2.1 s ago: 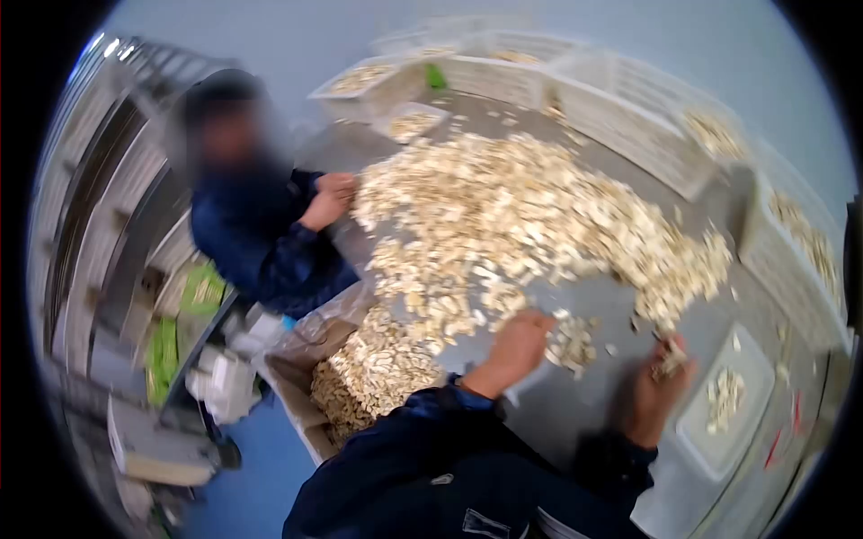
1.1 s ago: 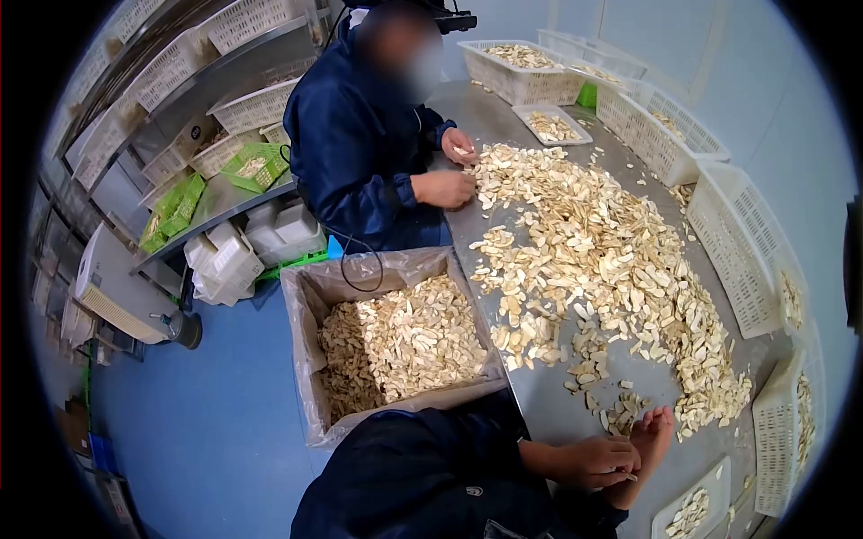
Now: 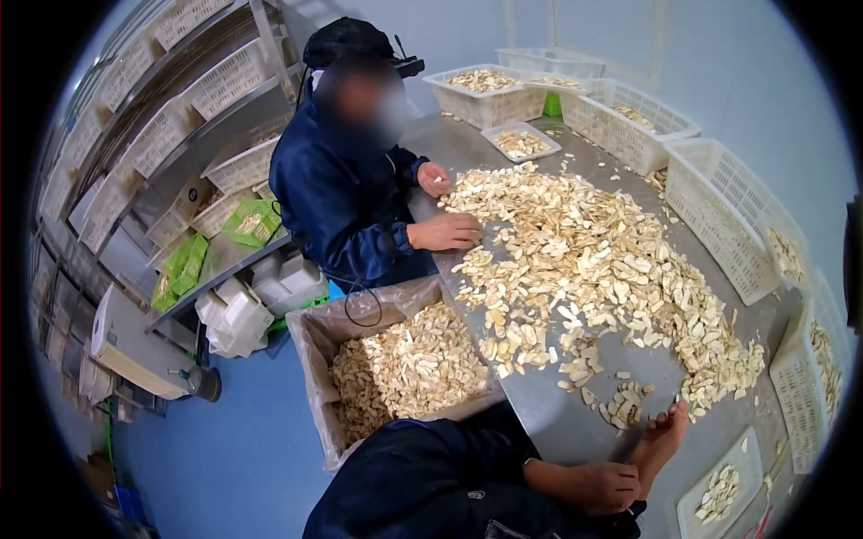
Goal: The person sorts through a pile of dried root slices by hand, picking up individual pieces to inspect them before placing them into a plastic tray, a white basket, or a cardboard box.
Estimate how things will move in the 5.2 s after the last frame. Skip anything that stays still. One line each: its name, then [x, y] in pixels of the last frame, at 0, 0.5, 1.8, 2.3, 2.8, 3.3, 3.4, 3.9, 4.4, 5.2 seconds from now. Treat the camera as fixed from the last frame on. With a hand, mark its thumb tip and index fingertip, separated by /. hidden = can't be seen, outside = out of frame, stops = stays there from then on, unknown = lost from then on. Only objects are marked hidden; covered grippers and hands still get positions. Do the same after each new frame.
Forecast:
pale dried root slice: hidden hidden hidden [631, 505] [634, 467] [634, 429] [628, 422] [738, 307] hidden hidden
left hand: [615, 508]/[617, 502] [633, 494]/[630, 486] [630, 494]/[628, 489] [618, 504]/[617, 499] [632, 491]/[627, 486] [626, 437]/[631, 434] [624, 431]/[630, 428] [611, 441]/[616, 439] [600, 479]/[604, 484] [611, 447]/[615, 452]
right hand: [682, 410]/[681, 402] [682, 410]/[681, 403] [681, 410]/[680, 402] [680, 410]/[681, 402] [680, 409]/[680, 402] [667, 407]/[655, 403] [646, 410]/[639, 412] [742, 322]/[736, 321] [661, 377]/[664, 370] [641, 386]/[644, 369]

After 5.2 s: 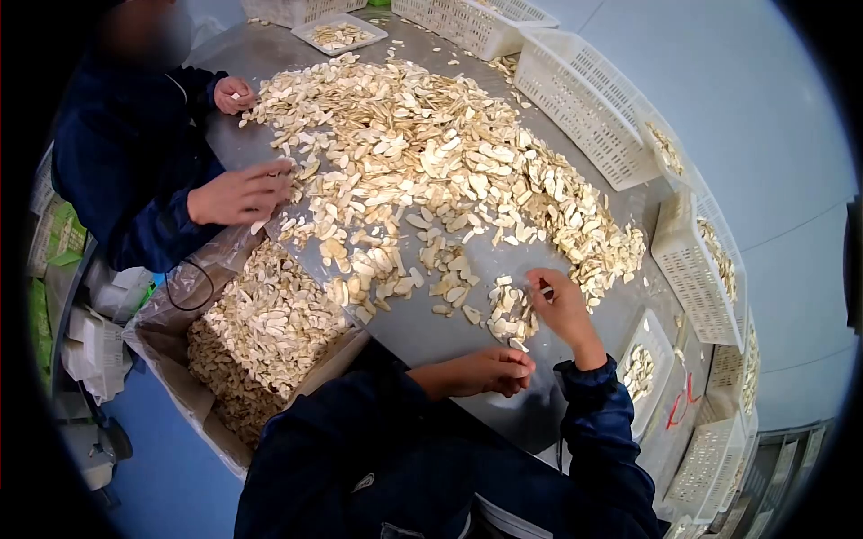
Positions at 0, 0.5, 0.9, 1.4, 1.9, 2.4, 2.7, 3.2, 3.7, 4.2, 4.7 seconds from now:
right hand: [533, 293]/[532, 274] [516, 299]/[516, 287] [518, 302]/[515, 291] [498, 308]/[508, 304] [487, 294]/[486, 281] [485, 295]/[491, 287] [484, 294]/[482, 281] [479, 298]/[483, 289] [475, 304]/[483, 293] [476, 297]/[478, 287] [474, 297]/[479, 289]

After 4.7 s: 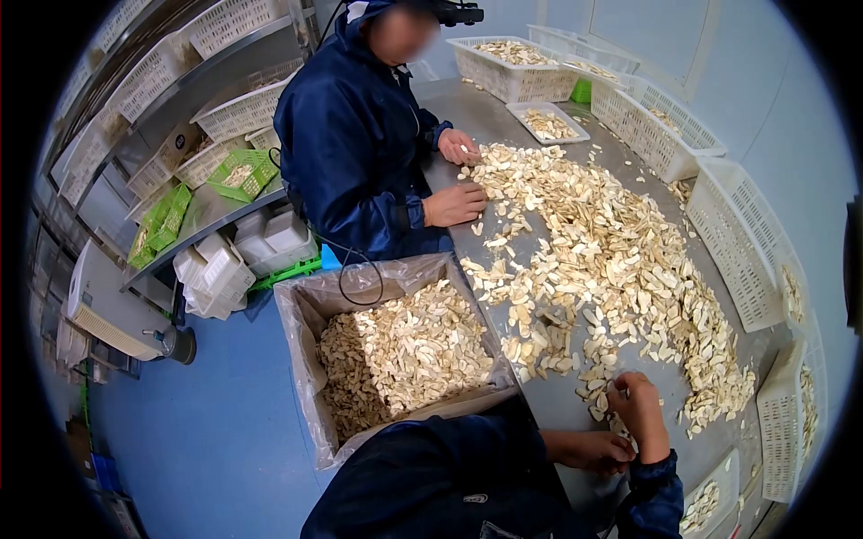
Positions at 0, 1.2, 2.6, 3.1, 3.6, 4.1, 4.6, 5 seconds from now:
left hand: [630, 456]/[630, 461] [634, 422]/[637, 440] stops
right hand: [615, 390]/[621, 385] [623, 431]/[626, 427] stops

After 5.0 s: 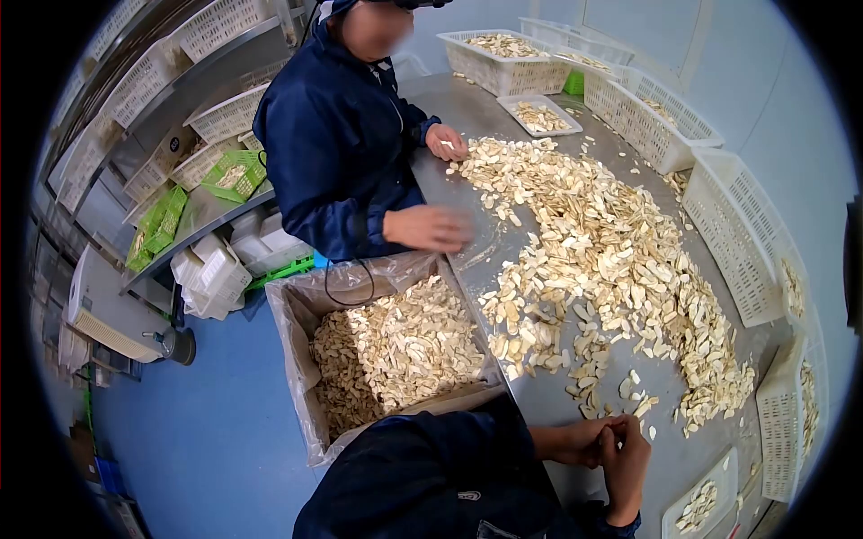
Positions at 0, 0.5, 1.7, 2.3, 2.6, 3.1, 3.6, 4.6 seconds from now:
left hand: [624, 416]/[627, 442] [622, 417]/[624, 444] [615, 439]/[613, 448] [613, 440]/[610, 448] [616, 440]/[610, 450] [614, 456]/[608, 475] [616, 441]/[614, 465] [608, 464]/[600, 478]
right hand: [609, 431]/[616, 424] [611, 431]/[617, 427] [610, 438]/[613, 425] [609, 439]/[613, 425] [605, 439]/[611, 424] [636, 443]/[642, 430] [643, 424]/[643, 422] [633, 436]/[641, 431]

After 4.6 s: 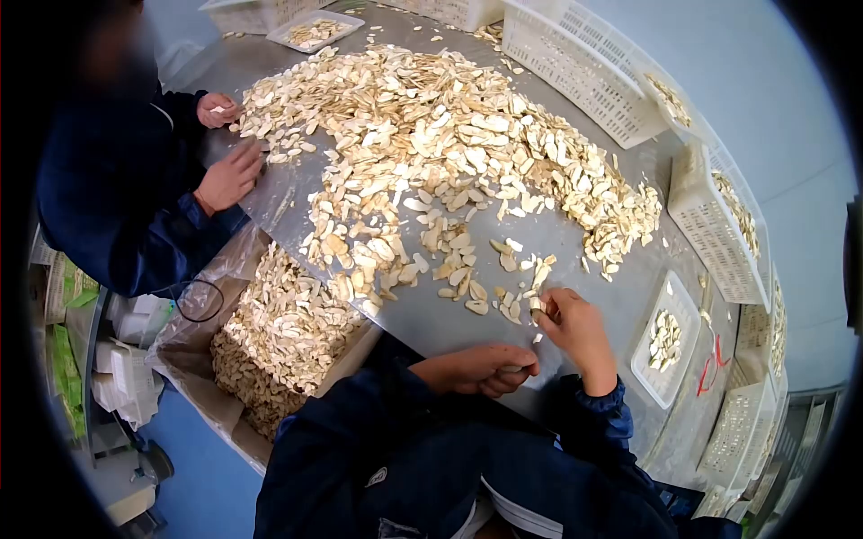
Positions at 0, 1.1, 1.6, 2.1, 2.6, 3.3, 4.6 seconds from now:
few oval dried root slices: [511, 369] [510, 357] [488, 316] [487, 318] hidden hidden [502, 345]
long narrow dried root slice: [541, 275] [544, 270] [522, 311] [515, 327] [513, 336] [512, 332] hidden
left hand: [531, 357]/[531, 375] [526, 341]/[533, 357] [509, 312]/[518, 309] [508, 309]/[520, 312] [513, 316]/[515, 322] [507, 311]/[519, 324] [513, 326]/[527, 334]
right hand: [544, 312]/[550, 303] [552, 281]/[552, 277] [532, 309]/[529, 325] [523, 319]/[523, 308] [522, 332]/[522, 319] [548, 298]/[549, 293] [691, 140]/[684, 137]

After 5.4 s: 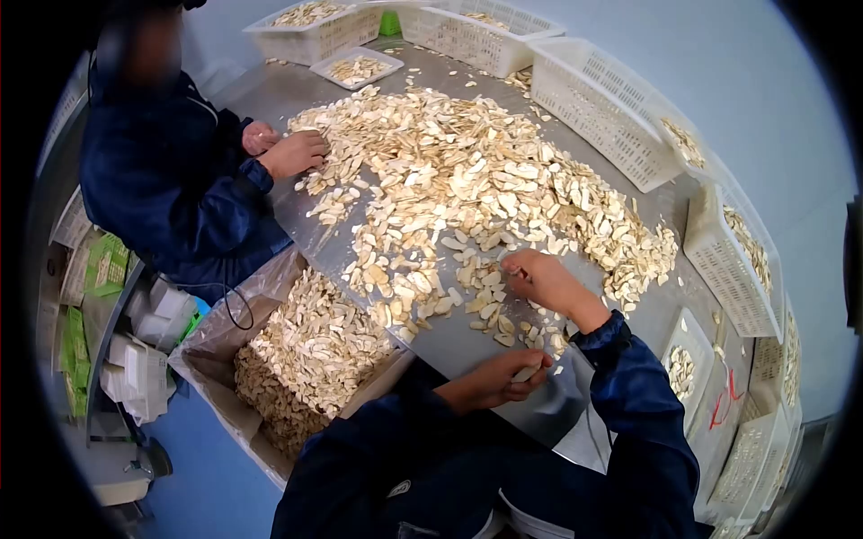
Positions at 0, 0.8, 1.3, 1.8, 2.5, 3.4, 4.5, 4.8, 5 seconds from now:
few oval dried root slices: [525, 375] [509, 375] hidden hidden hidden hidden hidden [506, 373] [503, 375]
heap of dried root slices: [445, 286] [445, 286] [392, 290] hidden hidden hidden hidden hidden hidden
small cluster of dried root slices: hidden hidden hidden hidden hidden [510, 298] [493, 319] stops
left hand: [538, 356]/[549, 366] [527, 362]/[531, 374] [520, 413]/[509, 425] [518, 403]/[518, 416] [526, 377]/[533, 390] [530, 375]/[538, 385] [524, 367]/[533, 376] stops
right hand: [514, 281]/[509, 268] [560, 360]/[577, 313] [414, 332]/[396, 280] [357, 304]/[323, 276] [404, 209]/[397, 187] [511, 251]/[512, 233] [430, 252]/[423, 240] [395, 251]/[390, 241] [419, 253]/[408, 239]

